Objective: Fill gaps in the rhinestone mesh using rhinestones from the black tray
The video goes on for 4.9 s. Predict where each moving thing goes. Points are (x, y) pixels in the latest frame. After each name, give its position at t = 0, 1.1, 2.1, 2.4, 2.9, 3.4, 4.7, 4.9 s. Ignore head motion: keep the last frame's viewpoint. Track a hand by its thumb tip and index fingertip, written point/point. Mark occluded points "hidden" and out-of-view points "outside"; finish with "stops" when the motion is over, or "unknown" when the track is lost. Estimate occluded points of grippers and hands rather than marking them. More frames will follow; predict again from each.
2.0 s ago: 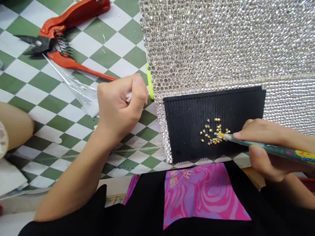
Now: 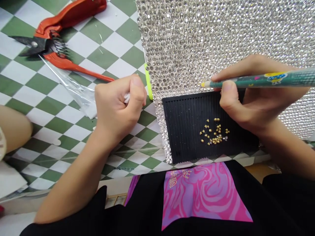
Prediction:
right hand: (224, 82)/(214, 91) (218, 88)/(212, 90) (221, 86)/(215, 84) (220, 86)/(213, 83) (224, 82)/(215, 81) (218, 89)/(211, 84) (231, 81)/(224, 80) (225, 85)/(219, 84)

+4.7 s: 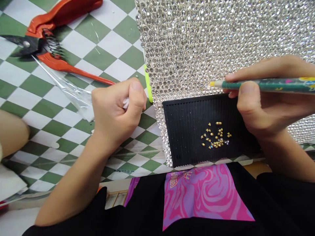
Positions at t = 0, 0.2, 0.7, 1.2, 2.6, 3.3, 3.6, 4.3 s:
right hand: (236, 85)/(229, 84) (229, 89)/(223, 88) (225, 87)/(215, 87) (224, 89)/(218, 85) (231, 84)/(223, 88) (230, 85)/(221, 91) (231, 86)/(222, 92) (229, 88)/(223, 93)

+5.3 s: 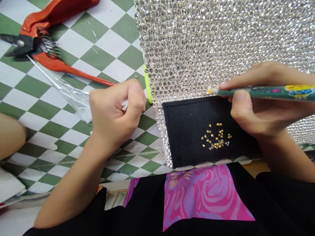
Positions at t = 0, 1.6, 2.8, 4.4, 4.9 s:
green wax picker pencil with yellow tip: (264, 92) (279, 145) (279, 166) (278, 83) (282, 161)
right hand: (227, 92)/(218, 93) (253, 139)/(242, 129) (253, 154)/(246, 151) (239, 82)/(230, 88) (260, 152)/(245, 147)

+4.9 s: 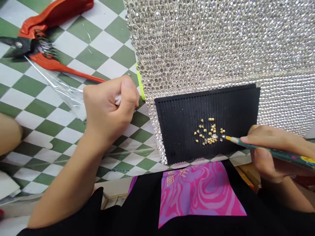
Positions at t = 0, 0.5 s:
green wax picker pencil with yellow tip: (272, 152) (278, 133)
small rhinestone: (223, 136) (234, 123)
right hand: (251, 145)/(237, 141) (267, 129)/(251, 122)

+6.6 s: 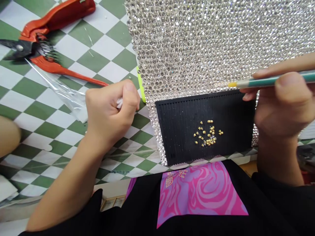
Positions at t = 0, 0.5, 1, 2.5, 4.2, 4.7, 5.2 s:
green wax picker pencil with yellow tip: (273, 81) (281, 115) (265, 138) (269, 94) (260, 134) (263, 129) (265, 106)
small rhinestone: hidden hidden hidden hidden (209, 119) (209, 119) (222, 98)
right hand: (276, 71)/(261, 76) (276, 119)/(275, 108) (233, 134)/(237, 122) (253, 88)/(244, 82) (234, 129)/(225, 124) (237, 127)/(229, 127) (238, 106)/(231, 103)

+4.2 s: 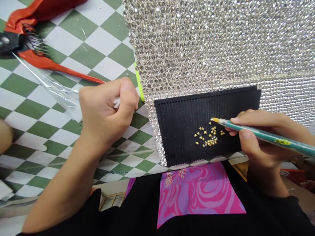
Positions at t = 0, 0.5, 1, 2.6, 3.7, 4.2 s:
green wax picker pencil with yellow tip: (265, 136) (267, 130) (271, 107) (268, 133) (264, 151) (258, 151)
small rhinestone: (212, 119) (212, 119) (225, 97) hidden hidden hidden
right hand: (236, 130)/(227, 125) (240, 127)/(231, 127) (241, 106)/(234, 102) (243, 123)/(232, 126) (237, 142)/(225, 143) (223, 139)/(214, 140)

